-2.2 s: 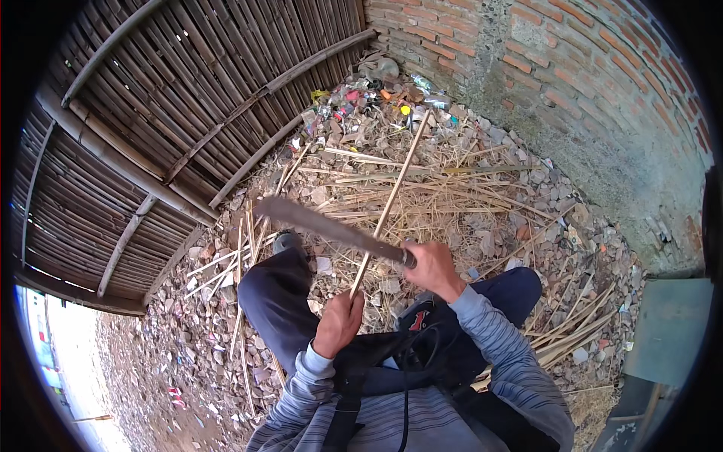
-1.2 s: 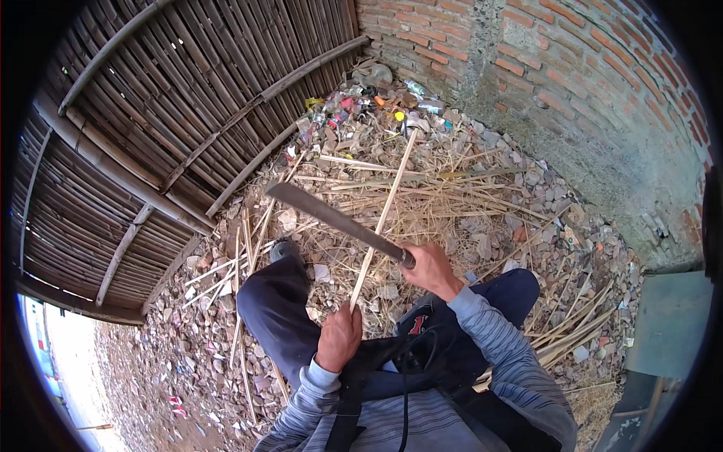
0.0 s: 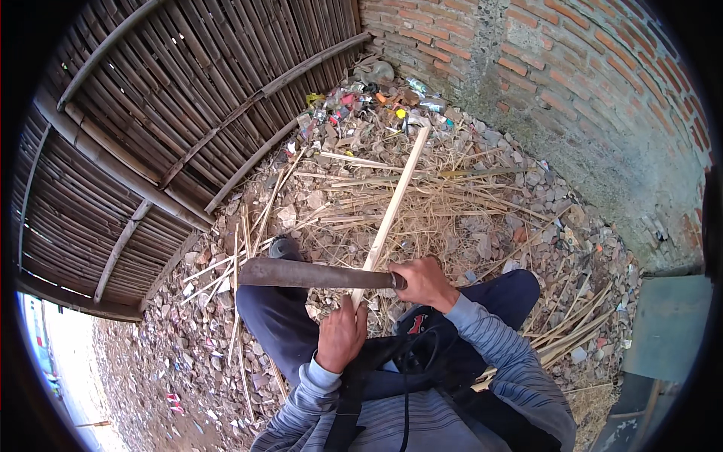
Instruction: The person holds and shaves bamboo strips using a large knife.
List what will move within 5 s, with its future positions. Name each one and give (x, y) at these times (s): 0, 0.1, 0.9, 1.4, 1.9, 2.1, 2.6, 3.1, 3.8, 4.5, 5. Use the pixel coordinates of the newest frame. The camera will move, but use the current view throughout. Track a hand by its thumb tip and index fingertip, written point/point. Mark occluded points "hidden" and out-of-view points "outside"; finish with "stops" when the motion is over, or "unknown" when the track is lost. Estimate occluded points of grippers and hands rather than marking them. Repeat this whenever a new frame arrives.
large machete knife: (336, 277) (338, 273) (335, 251) (357, 221) (356, 226) (358, 229) (369, 198) (367, 198) (367, 202) (378, 201) (391, 179)
flat bamboo strip: (389, 217) (386, 215) (382, 207) (376, 216) (380, 220) (384, 221) (378, 231) (375, 241) (360, 250) (367, 254) (372, 258)
left hand: (364, 313)/(352, 300) (363, 309)/(349, 298) (361, 307)/(348, 295) (357, 312)/(344, 306) (359, 316)/(344, 306) (360, 320)/(345, 310) (353, 327)/(335, 311) (344, 335)/(327, 318) (332, 341)/(318, 333) (338, 338)/(323, 335) (343, 338)/(326, 332)
right hand: (394, 283)/(388, 271) (397, 281)/(392, 269) (402, 269)/(399, 258) (407, 255)/(406, 245) (409, 257)/(405, 246) (410, 250)/(407, 242) (411, 236)/(408, 227) (411, 227)/(409, 220) (412, 234)/(410, 222) (423, 229)/(423, 221) (429, 217)/(431, 214)

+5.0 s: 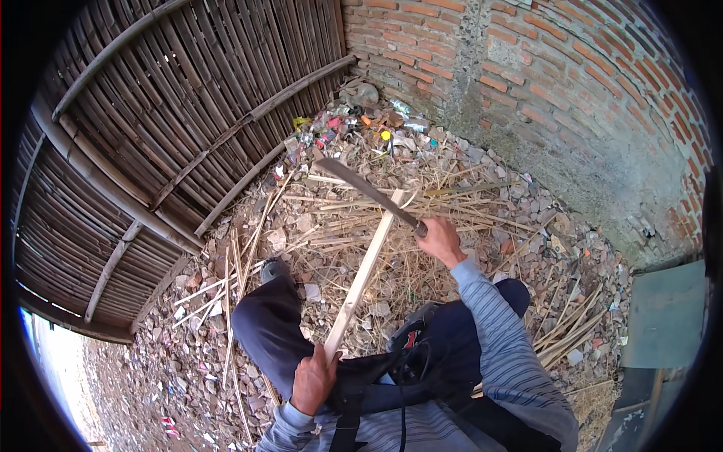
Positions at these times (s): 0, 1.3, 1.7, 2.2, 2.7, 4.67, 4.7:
large machete knife: (378, 197) (371, 226) (353, 247) (334, 275) (332, 276) (362, 212) (373, 197)
flat bamboo strip: (364, 273) (368, 248) (374, 244) (377, 245) (379, 241) (368, 249) (369, 252)
left hand: (340, 353)/(323, 348) (338, 347)/(343, 330) (344, 348)/(351, 331) (354, 331)/(350, 349) (360, 326)/(353, 340) (347, 347)/(345, 337) (347, 349)/(345, 340)
right hand: (416, 232)/(419, 229) (407, 263)/(418, 260) (394, 272)/(405, 257) (379, 297)/(391, 288) (378, 298)/(390, 283) (402, 251)/(408, 246) (411, 235)/(417, 235)

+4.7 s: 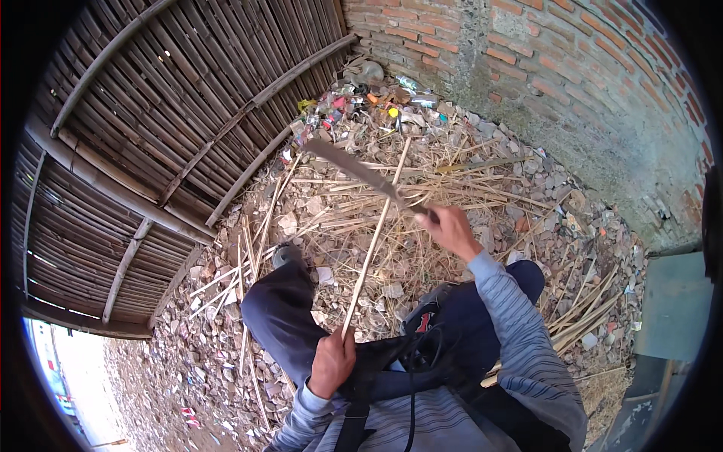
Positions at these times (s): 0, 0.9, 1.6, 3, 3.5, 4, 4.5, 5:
large machete knife: (376, 182) (463, 186) (425, 232) (343, 206) (343, 189) (409, 151) (426, 116) (414, 120)
flat bamboo strip: (375, 238) (361, 266) (286, 237) (354, 200) (352, 198) (330, 203) (170, 89) (229, 141)
left hand: (355, 339)/(353, 329) (334, 347)/(328, 354) (271, 271)/(277, 281) (371, 221)/(362, 221) (368, 219)/(361, 221) (334, 208)/(339, 199) (137, 31)/(150, 18) (279, 130)/(277, 123)
right hand: (417, 220)/(424, 219) (454, 190)/(456, 204) (454, 251)/(458, 242) (394, 208)/(393, 202) (393, 200)/(394, 197) (394, 163)/(413, 174) (413, 150)/(411, 153) (399, 159)/(396, 153)

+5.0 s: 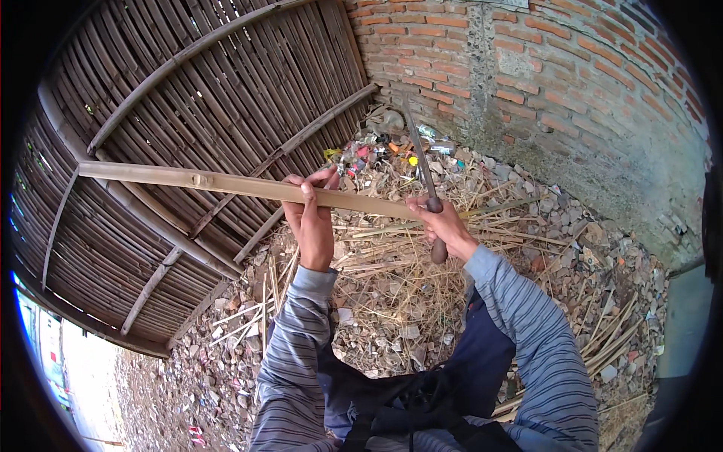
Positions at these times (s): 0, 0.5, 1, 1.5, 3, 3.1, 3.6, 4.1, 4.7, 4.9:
large machete knife: (425, 172) (444, 170) (429, 211) (358, 245) (309, 263) (300, 263) (310, 259) (295, 262) (345, 276) (313, 264)
flat bamboo strip: (262, 189) (265, 217) (259, 260) (258, 246) (265, 249) (268, 251) (277, 251) (273, 248) (266, 253) (265, 258)
left hand: (305, 184)/(303, 178) (179, 256)/(203, 190) (119, 267)/(142, 264) (230, 228)/(249, 225) (204, 233)/(235, 233) (206, 240)/(238, 234) (204, 237)/(236, 233) (202, 237)/(233, 230) (187, 247)/(229, 239) (184, 251)/(228, 246)
right hand: (411, 209)/(410, 203) (438, 207)/(439, 204) (423, 231)/(425, 225) (366, 293)/(373, 298) (332, 305)/(348, 310) (323, 303)/(340, 307) (343, 307)/(356, 310) (326, 304)/(338, 305) (355, 309)/(365, 313) (337, 308)/(350, 311)

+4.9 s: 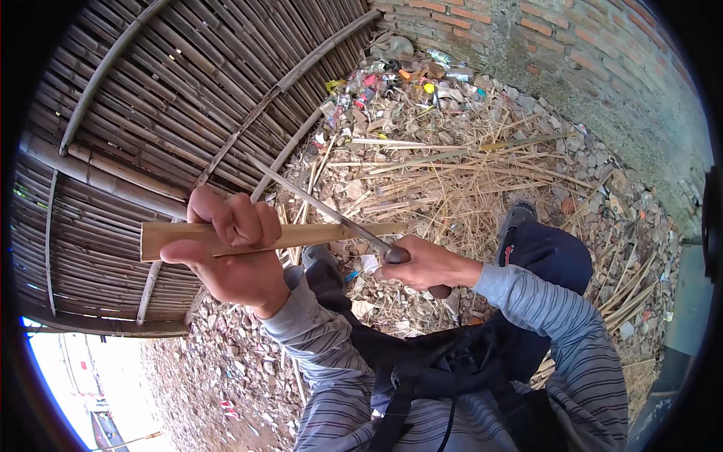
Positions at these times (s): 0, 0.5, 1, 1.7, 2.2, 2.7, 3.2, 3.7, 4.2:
large machete knife: (341, 219) (321, 218) (314, 202) (303, 214) (365, 223) (386, 228) (381, 231) (392, 243) (336, 202)
flat bamboo strip: (282, 236) (297, 238) (303, 233) (303, 237) (303, 237) (287, 243) (245, 263) (292, 244) (270, 320)
left hand: (154, 260)/(221, 228) (165, 268)/(235, 234) (170, 256)/(233, 226) (162, 264)/(234, 232) (164, 266)/(235, 233) (157, 258)/(226, 238) (199, 304)/(200, 201) (340, 219)/(334, 218) (213, 361)/(265, 339)
right hand: (379, 274)/(394, 276) (364, 282)/(380, 284) (368, 274)/(378, 276) (359, 265)/(378, 264) (391, 268)/(408, 271) (404, 262)/(416, 265) (394, 261)/(405, 267) (399, 239)/(411, 263) (379, 241)/(399, 257)

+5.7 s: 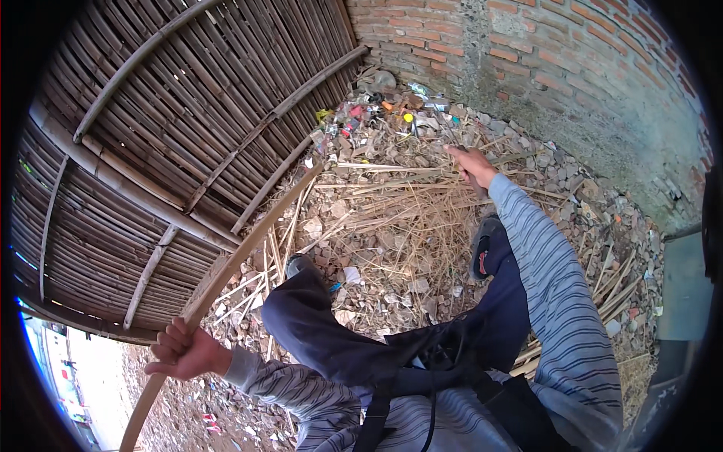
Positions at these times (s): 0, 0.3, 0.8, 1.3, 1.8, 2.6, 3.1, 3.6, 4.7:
large machete knife: (461, 156) (439, 142) (476, 82) (491, 84) (476, 84) (365, 156) (375, 139) (369, 160) (394, 136)
flat bamboo strip: (224, 275) (281, 231) (353, 180) (394, 190) (387, 171) (399, 132) (402, 136) (411, 138) (414, 144)
left hand: (143, 369)/(176, 360) (165, 327)/(200, 322) (218, 289)/(240, 269) (354, 313)/(315, 286) (356, 268)/(347, 277) (390, 214)/(377, 220) (381, 217)/(372, 216) (392, 217)/(387, 225) (389, 225)/(380, 223)
right hand: (446, 148)/(456, 165) (421, 144)/(424, 156) (439, 108)/(450, 114) (454, 107)/(465, 111) (454, 102)/(462, 111) (411, 182)/(411, 175) (416, 168)/(415, 158) (417, 185)/(413, 177) (435, 165)/(437, 160)

